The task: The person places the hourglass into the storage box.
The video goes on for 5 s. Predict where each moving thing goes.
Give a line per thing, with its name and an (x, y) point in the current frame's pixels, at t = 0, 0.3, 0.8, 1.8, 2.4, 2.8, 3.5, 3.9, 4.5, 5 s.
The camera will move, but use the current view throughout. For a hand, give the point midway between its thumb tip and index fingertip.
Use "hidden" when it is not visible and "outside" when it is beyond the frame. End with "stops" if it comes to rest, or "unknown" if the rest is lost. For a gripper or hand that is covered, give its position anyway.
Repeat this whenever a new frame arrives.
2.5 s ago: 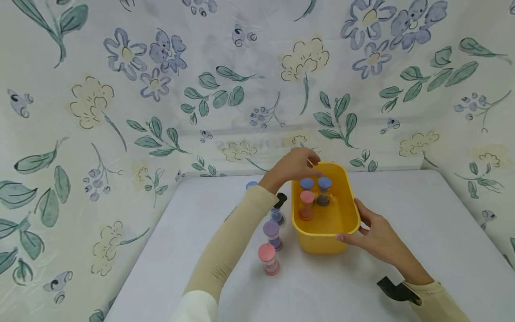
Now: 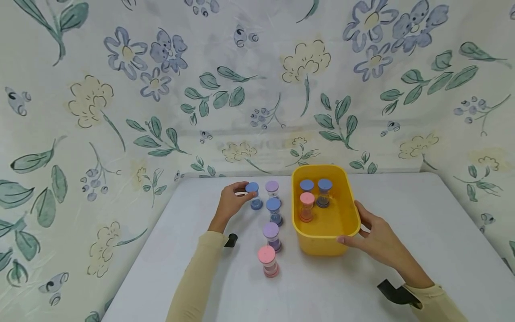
blue hourglass: (254, 196) (253, 196) (247, 191) (267, 171) (293, 170) (308, 170) (326, 177) (332, 184) (332, 194) (331, 200)
left hand: (240, 188) (239, 187) (233, 181) (251, 160) (279, 159) (294, 160) (314, 166) (318, 173) (319, 184) (318, 194)

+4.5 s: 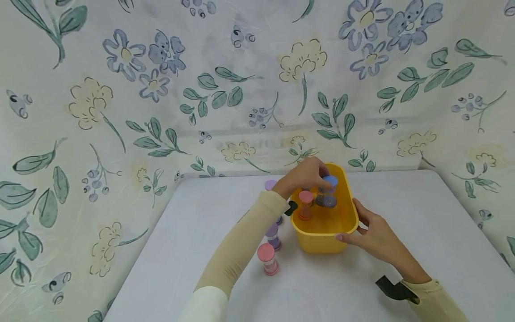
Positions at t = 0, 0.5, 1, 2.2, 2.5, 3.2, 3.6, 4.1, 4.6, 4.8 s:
blue hourglass: (329, 192) (328, 198) (327, 202) (324, 206) stops
left hand: (317, 183) (316, 192) (316, 195) (312, 190) (306, 177) (259, 190) (250, 208) (255, 222) (257, 227) (258, 228)

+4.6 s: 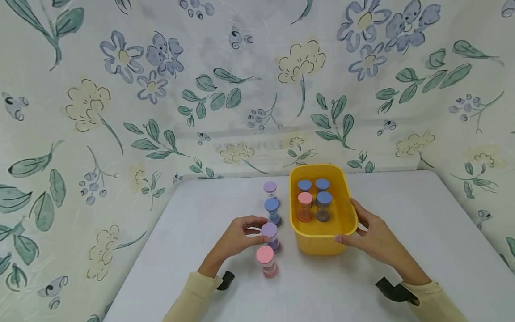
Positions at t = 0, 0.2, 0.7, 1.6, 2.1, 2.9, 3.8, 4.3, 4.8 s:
purple hourglass: (271, 237) (271, 237) (271, 236) (260, 215) (265, 201) (290, 189) (307, 207) (309, 214) (309, 217)
left hand: (256, 229) (257, 230) (256, 229) (244, 206) (248, 192) (273, 180) (295, 199) (297, 208) (297, 213)

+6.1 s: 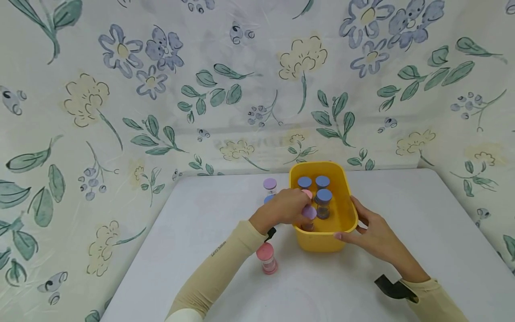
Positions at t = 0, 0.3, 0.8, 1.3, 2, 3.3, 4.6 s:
blue hourglass: (270, 200) (270, 200) (270, 200) (270, 200) (270, 200) (273, 214) (276, 197)
left hand: (297, 217) (295, 214) (290, 204) (262, 193) (251, 193) (261, 200) (260, 180)

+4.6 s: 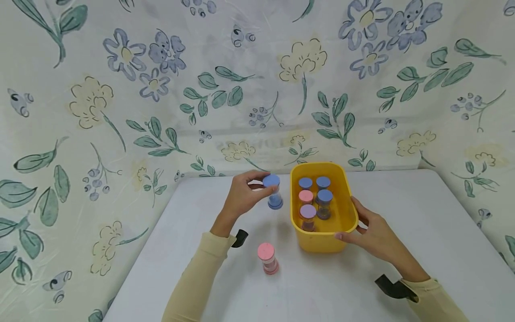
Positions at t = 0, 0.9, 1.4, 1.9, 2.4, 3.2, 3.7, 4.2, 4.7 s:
blue hourglass: (274, 191) (295, 183) (311, 190) (320, 195) (324, 201) (327, 210) (326, 214) (326, 216) (325, 219)
left hand: (261, 181) (282, 173) (299, 181) (307, 187) (313, 192) (315, 202) (316, 206) (316, 210) (316, 212)

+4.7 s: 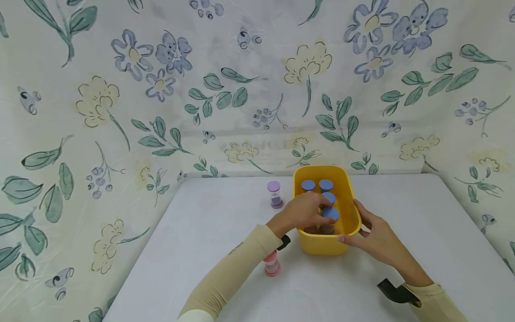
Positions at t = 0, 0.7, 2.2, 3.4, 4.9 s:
pink hourglass: (271, 263) (271, 263) (271, 263) (270, 259) (282, 234)
left hand: (319, 214) (318, 213) (262, 196) (257, 247) (269, 224)

